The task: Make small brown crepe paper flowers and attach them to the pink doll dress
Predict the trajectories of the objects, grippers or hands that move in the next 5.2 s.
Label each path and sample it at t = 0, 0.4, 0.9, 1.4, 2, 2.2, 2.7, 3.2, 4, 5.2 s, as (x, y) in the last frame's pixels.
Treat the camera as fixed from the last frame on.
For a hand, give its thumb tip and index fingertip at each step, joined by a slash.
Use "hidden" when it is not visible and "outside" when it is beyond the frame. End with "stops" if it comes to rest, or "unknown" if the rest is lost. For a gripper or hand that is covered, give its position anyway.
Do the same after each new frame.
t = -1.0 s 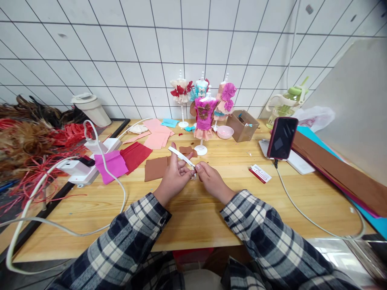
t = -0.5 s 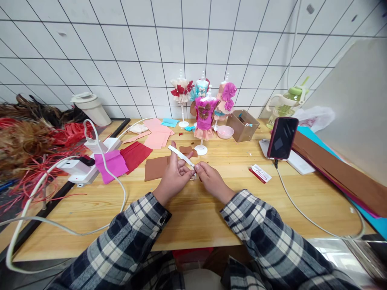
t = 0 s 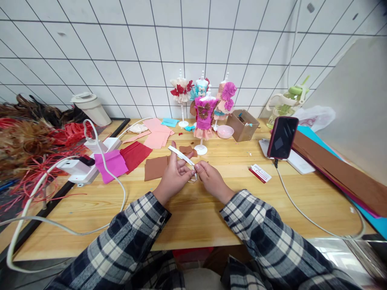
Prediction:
white tape roll: (180, 155) (180, 154) (181, 154) (181, 153) (179, 154) (180, 155) (177, 153) (176, 152) (173, 150) (177, 153)
small dark thread snips: hidden hidden hidden hidden hidden hidden (204, 170) (204, 163) (224, 151) hidden
left hand: (198, 171)/(172, 143) (197, 172)/(171, 143) (197, 173)/(174, 144) (197, 173)/(176, 143) (196, 173)/(171, 143) (196, 173)/(173, 143) (197, 171)/(166, 143) (196, 171)/(165, 141) (191, 170)/(160, 140) (195, 175)/(167, 144)
right hand: (196, 166)/(197, 174) (197, 165)/(198, 174) (196, 166)/(198, 175) (196, 165)/(197, 174) (195, 166)/(196, 174) (194, 168)/(195, 176) (193, 170)/(199, 171) (197, 168)/(200, 170) (222, 159)/(222, 148) (194, 171)/(194, 179)

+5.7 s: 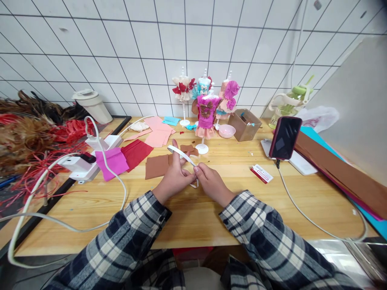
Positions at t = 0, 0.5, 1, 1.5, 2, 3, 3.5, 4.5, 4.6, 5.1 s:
white tape roll: (180, 153) (181, 153) (179, 152) (178, 153) (176, 152) (178, 155) (174, 153) (169, 154) (169, 156) (174, 158)
small dark thread snips: hidden hidden hidden hidden hidden (205, 163) (199, 167) (205, 169) (202, 172) (196, 170)
left hand: (198, 175)/(167, 145) (199, 175)/(170, 144) (196, 168)/(174, 139) (195, 166)/(174, 140) (194, 167)/(171, 139) (194, 169)/(168, 138) (191, 168)/(167, 139) (189, 165)/(159, 138) (190, 165)/(159, 138) (192, 169)/(169, 139)
right hand: (195, 169)/(197, 176) (196, 168)/(199, 177) (195, 168)/(198, 177) (195, 169)/(196, 178) (195, 169)/(195, 179) (197, 168)/(199, 169) (203, 161)/(200, 174) (195, 168)/(204, 178) (193, 172)/(202, 182) (195, 169)/(195, 177)

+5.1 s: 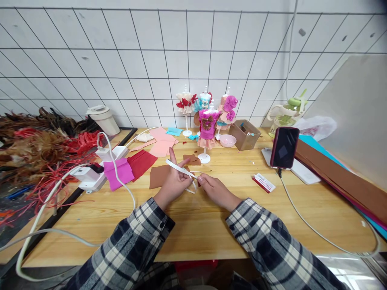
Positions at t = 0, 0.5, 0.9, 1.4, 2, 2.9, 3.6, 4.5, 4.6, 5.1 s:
white tape roll: (178, 168) (182, 170) (181, 170) (181, 170) (180, 166) (165, 158) (171, 156) (152, 151) (156, 154) (172, 159)
small dark thread snips: (199, 179) hidden hidden hidden hidden hidden (204, 177) (196, 171) (198, 161) (201, 167)
small brown crepe paper piece: hidden hidden hidden hidden hidden (184, 172) (184, 172) (184, 168) (184, 167) (189, 157)
left hand: (195, 178)/(173, 150) (200, 181)/(182, 151) (200, 179)/(177, 150) (200, 180)/(180, 152) (194, 170)/(185, 154) (181, 165)/(157, 145) (177, 169)/(166, 142) (148, 165)/(143, 137) (151, 165)/(147, 138) (181, 171)/(171, 146)
right hand: (199, 178)/(199, 186) (196, 180)/(199, 188) (198, 178)/(199, 187) (197, 178)/(199, 187) (198, 176)/(200, 186) (198, 178)/(200, 173) (201, 180)/(195, 174) (197, 174)/(196, 173) (196, 168)/(196, 157) (201, 173)/(195, 163)

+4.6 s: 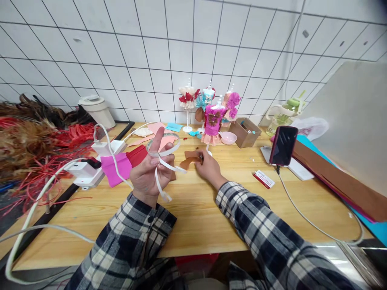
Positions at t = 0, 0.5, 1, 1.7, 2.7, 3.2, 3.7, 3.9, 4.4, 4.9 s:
white tape roll: (164, 148) (178, 155) (183, 158) (188, 162) (190, 158) (194, 161) (194, 161) (188, 156) (180, 157) (183, 158)
small dark thread snips: (201, 157) (204, 163) (208, 170) (208, 169) (208, 167) (212, 166) (208, 171) (208, 171) (201, 173) (199, 174)
small brown crepe paper piece: (186, 164) (192, 153) (196, 150) stops
left hand: (160, 159)/(154, 132) (189, 167)/(176, 141) unknown
right hand: (198, 164)/(198, 153) (204, 170)/(197, 160) (202, 175)/(201, 176) (201, 173)/(202, 176) (200, 173)/(201, 176) (203, 171)/(201, 171) (204, 172)/(200, 168) (203, 172)/(201, 165) (204, 169)/(203, 185) (203, 170)/(202, 186)

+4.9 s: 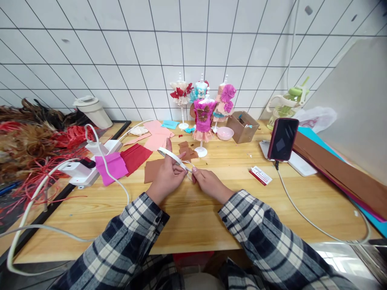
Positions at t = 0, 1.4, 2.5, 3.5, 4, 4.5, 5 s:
white tape roll: (172, 156) (171, 159) (164, 159) (165, 160) (172, 161) stops
left hand: (189, 171)/(171, 143) (190, 170)/(167, 143) (185, 168)/(160, 142) (185, 169)/(164, 142) (192, 173)/(170, 144) stops
right hand: (193, 168)/(193, 183) (195, 167)/(193, 178) (198, 165)/(202, 178) (197, 165)/(197, 182) (194, 168)/(194, 183) stops

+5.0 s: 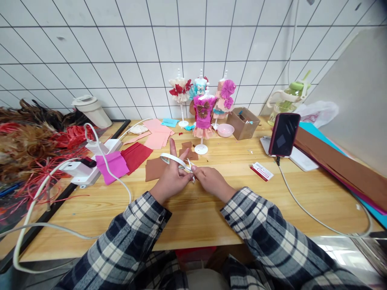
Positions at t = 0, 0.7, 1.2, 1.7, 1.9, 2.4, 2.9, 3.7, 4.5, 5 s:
white tape roll: (173, 160) (171, 151) (183, 159) (187, 161) (188, 162) (183, 153) (182, 156) (177, 161) (177, 162) (180, 164)
small dark thread snips: hidden (191, 170) (197, 169) (196, 175) (196, 175) (200, 170) (191, 172) (201, 173) (214, 159) (206, 166)
left hand: (195, 173)/(171, 142) (179, 154)/(180, 151) (193, 169)/(191, 170) unknown
right hand: (193, 167)/(193, 180) (193, 167)/(196, 181) (202, 162)/(205, 172) (200, 168)/(204, 178) (200, 168)/(203, 177) (204, 165)/(207, 175) (193, 171)/(189, 172) (201, 174)/(195, 164) (211, 163)/(211, 153) (213, 169)/(207, 163)

